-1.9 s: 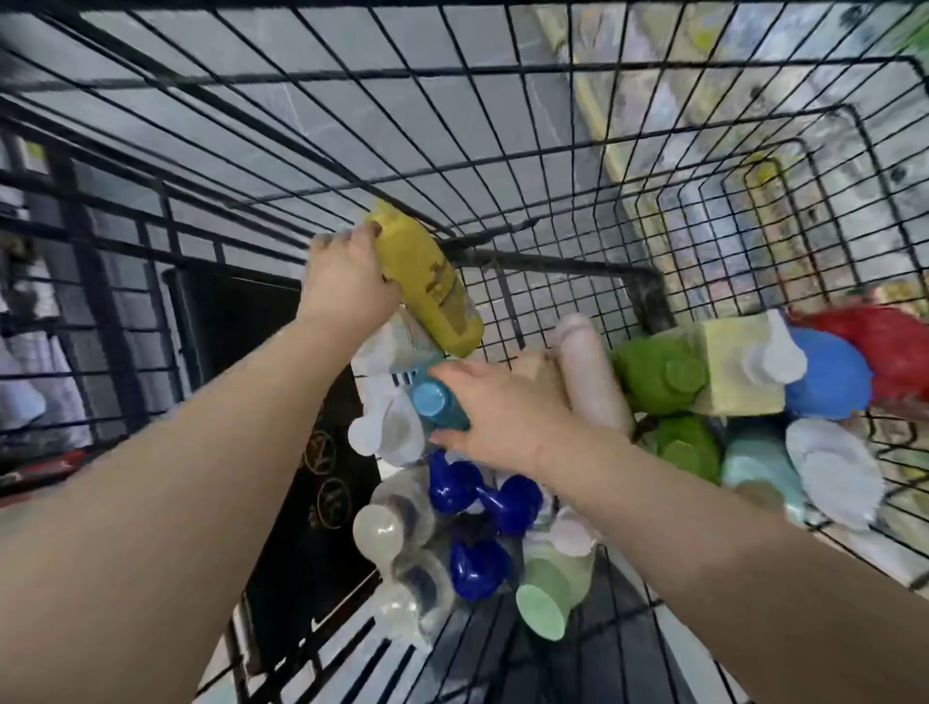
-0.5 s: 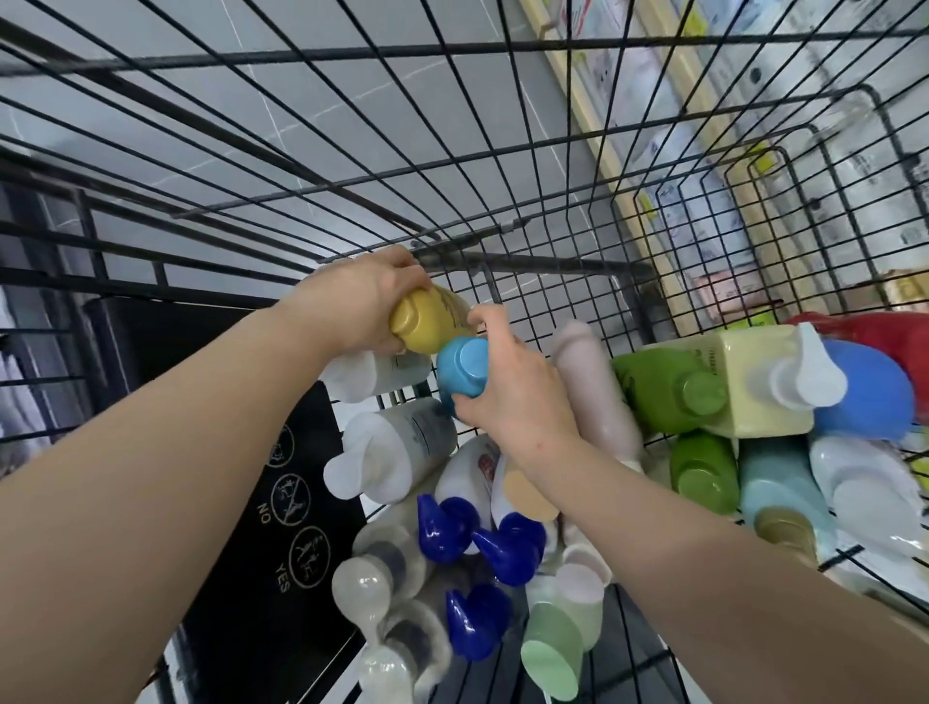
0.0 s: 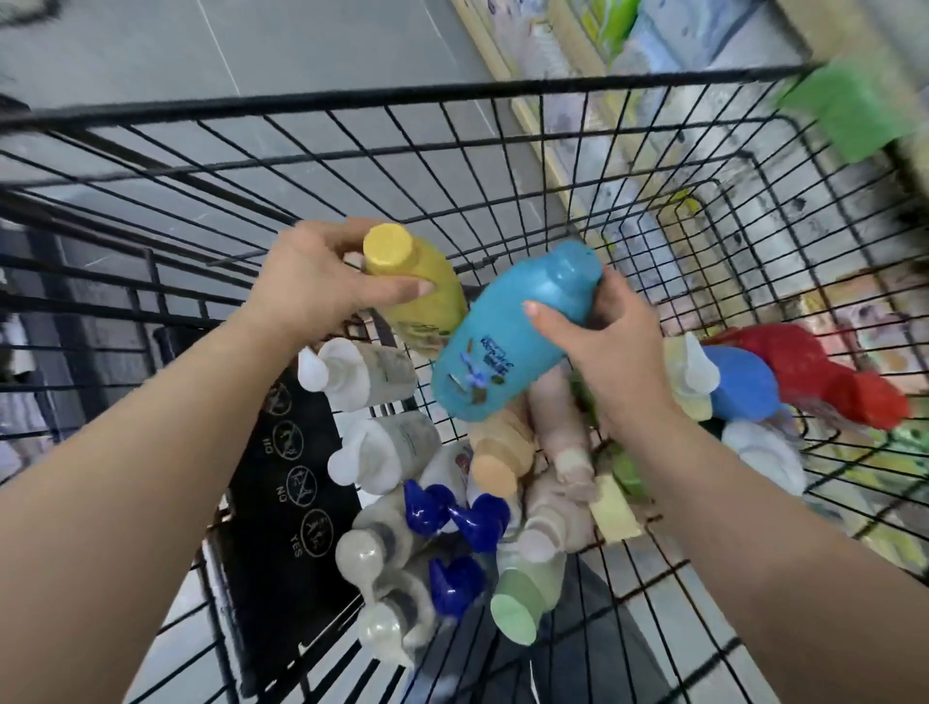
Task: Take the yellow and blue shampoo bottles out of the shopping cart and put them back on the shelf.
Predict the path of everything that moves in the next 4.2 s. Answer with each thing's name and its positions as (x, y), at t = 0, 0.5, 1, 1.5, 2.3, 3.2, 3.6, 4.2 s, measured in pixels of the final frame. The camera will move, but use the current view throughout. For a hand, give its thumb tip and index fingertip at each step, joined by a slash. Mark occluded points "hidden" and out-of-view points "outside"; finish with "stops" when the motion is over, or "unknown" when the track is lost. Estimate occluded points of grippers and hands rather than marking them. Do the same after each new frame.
yellow Rejoice shampoo bottle: (418, 290) (554, 470) (710, 695) outside hidden hidden hidden hidden
blue Rejoice shampoo bottle: (514, 334) (712, 542) outside outside hidden hidden hidden hidden
left hand: (431, 284)/(421, 248) (577, 277)/(546, 302) (875, 440)/(822, 495) outside unknown
right hand: (516, 309)/(545, 271) (745, 315)/(674, 345) outside outside unknown

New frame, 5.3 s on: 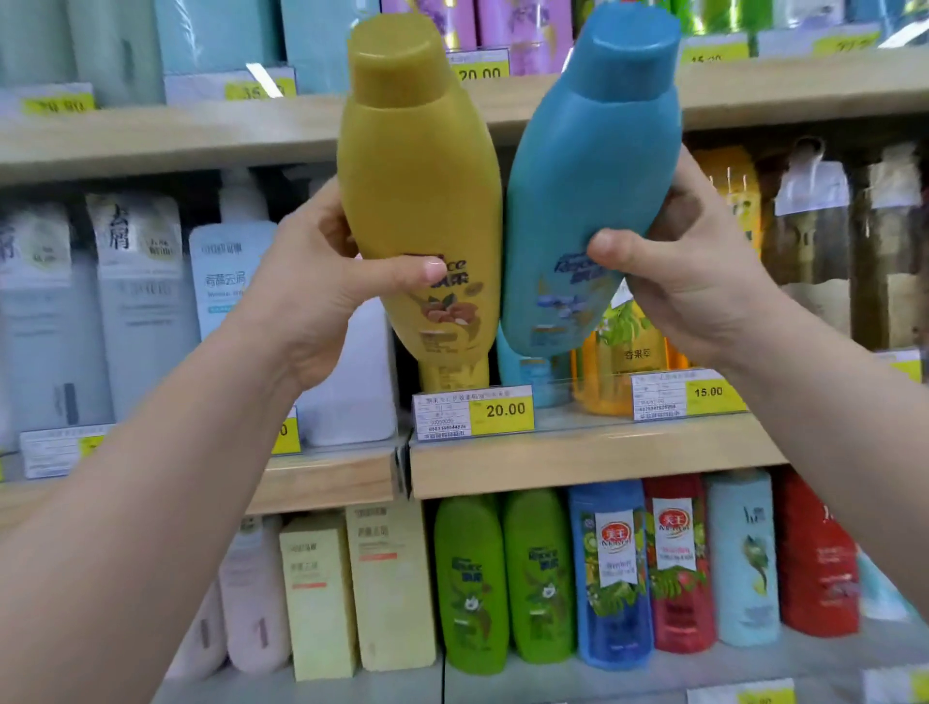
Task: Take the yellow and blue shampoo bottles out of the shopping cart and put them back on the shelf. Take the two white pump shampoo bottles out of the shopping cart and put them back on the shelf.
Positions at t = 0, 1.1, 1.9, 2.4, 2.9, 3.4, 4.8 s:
yellow Rejoice shampoo bottle: (422, 196) (451, 296) (449, 311) (446, 314) (447, 310) (454, 298) hidden
blue Rejoice shampoo bottle: (588, 186) (546, 299) (544, 310) (532, 310) (530, 310) (540, 298) hidden
left hand: (442, 282)/(424, 190) (478, 250)/(423, 191) (483, 260)/(459, 156) (457, 289)/(460, 184) (463, 304)/(468, 187) (475, 313)/(467, 273) unknown
right hand: (584, 233)/(584, 151) (515, 231)/(549, 182) (512, 209)/(548, 165) (504, 235)/(508, 172) (508, 254)/(517, 161) (547, 306)/(534, 279) unknown

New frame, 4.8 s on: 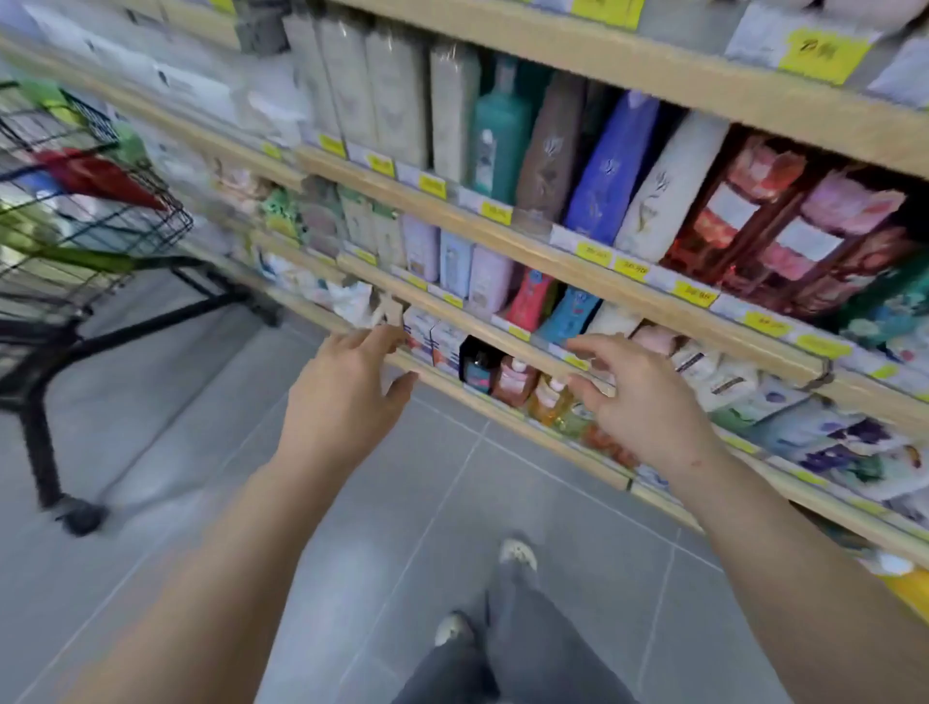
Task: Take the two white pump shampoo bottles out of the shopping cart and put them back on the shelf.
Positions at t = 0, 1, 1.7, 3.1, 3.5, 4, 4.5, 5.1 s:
left hand: (406, 366)/(401, 328) (133, 266)/(132, 250) outside outside outside outside outside outside
right hand: (564, 373)/(558, 337) (257, 254)/(263, 244) outside outside outside outside outside outside

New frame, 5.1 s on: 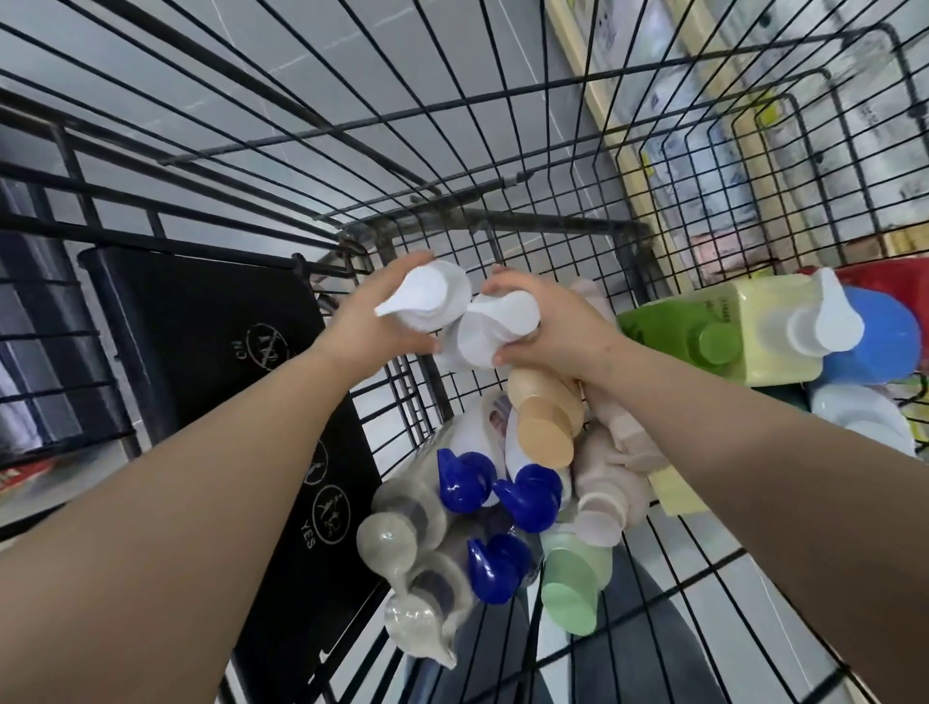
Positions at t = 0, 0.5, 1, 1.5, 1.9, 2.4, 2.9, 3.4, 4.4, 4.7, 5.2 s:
white pump bottle with green vase print: (431, 299) (404, 278) (412, 271) (485, 239) hidden hidden hidden hidden hidden hidden hidden
white pump bottle with purple vase print: (483, 331) (464, 306) (465, 305) (662, 282) hidden hidden hidden hidden hidden hidden hidden
left hand: (440, 343)/(432, 258) (430, 306)/(389, 254) (431, 293)/(397, 248) (520, 282)/(445, 179) unknown
right hand: (490, 362)/(477, 287) (465, 333)/(470, 258) (457, 351)/(469, 270) (592, 316)/(667, 212) unknown

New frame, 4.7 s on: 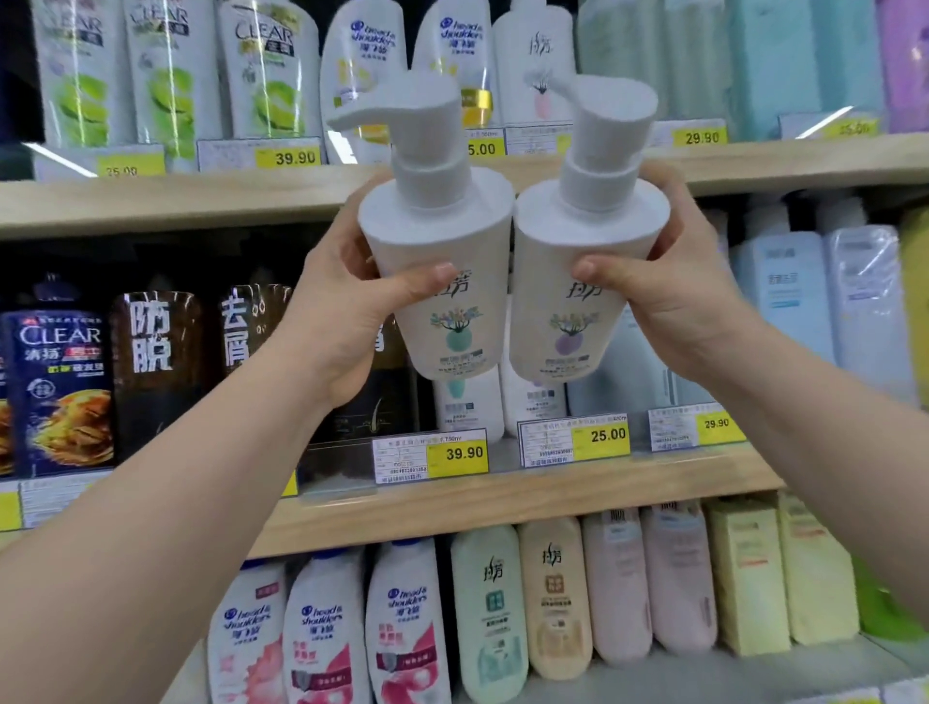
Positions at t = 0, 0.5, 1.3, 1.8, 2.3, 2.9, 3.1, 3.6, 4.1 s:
white pump bottle with green vase print: (441, 261) (463, 326) (470, 361) (467, 363) (469, 368) (467, 368) (465, 369) (470, 363) (470, 363)
white pump bottle with purple vase print: (581, 269) (568, 328) (554, 349) (551, 350) (551, 362) (546, 362) (545, 360) (548, 350) (548, 350)
left hand: (465, 293)/(431, 185) (481, 314)/(455, 246) (475, 300)/(438, 249) (473, 315)/(479, 241) (490, 362)/(485, 277) (488, 355)/(486, 267) (485, 355)/(485, 268) (489, 338)/(480, 286) (504, 595)/(474, 560)
right hand: (578, 276)/(598, 177) (562, 319)/(570, 240) (531, 287)/(558, 248) (521, 287)/(553, 209) (509, 343)/(514, 265) (521, 371)/(512, 272) (526, 378)/(510, 267) (548, 351)/(538, 303) (582, 596)/(571, 565)

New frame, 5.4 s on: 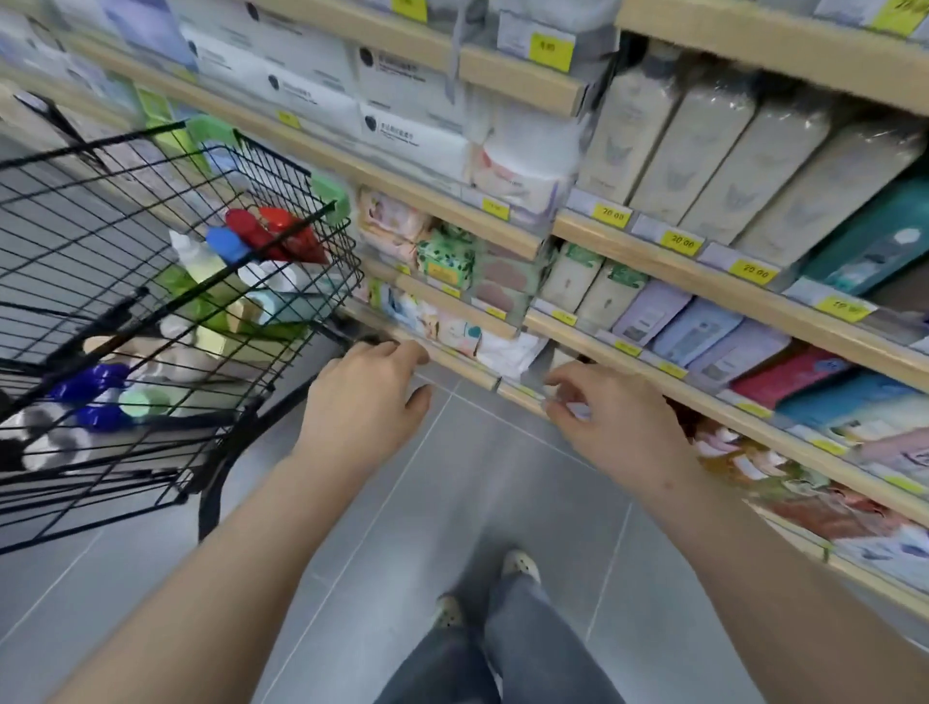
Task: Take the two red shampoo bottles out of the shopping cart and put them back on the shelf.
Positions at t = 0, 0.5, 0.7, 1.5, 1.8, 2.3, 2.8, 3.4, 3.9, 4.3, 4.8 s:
red flip-cap shampoo bottle with fruit label: (253, 232) (253, 232) (253, 232) (253, 232) (252, 231) (265, 247) (264, 246) (267, 243) (255, 202) (206, 118) (229, 113)
red SLEK pump shampoo bottle: (293, 235) (293, 235) (293, 235) (293, 235) (293, 235) (288, 236) (286, 227) (282, 225) (282, 181) (281, 99) (315, 109)
left hand: (429, 368)/(426, 333) (323, 312)/(318, 294) (305, 278)/(300, 267) (208, 193)/(212, 183) (234, 225)/(250, 203) (252, 238)/(266, 224) (256, 246)/(262, 219) (260, 241)/(263, 218) (253, 199)/(247, 174) (209, 70)/(196, 66) (234, 5)/(234, 23)
right hand: (541, 389)/(536, 366) (413, 313)/(412, 301) (393, 270)/(390, 263) (267, 192)/(273, 182) (284, 221)/(285, 205) (284, 237)/(280, 211) (280, 227)/(280, 210) (273, 237)/(270, 209) (263, 191)/(281, 162) (268, 65)/(286, 57) (315, 13)/(316, 40)

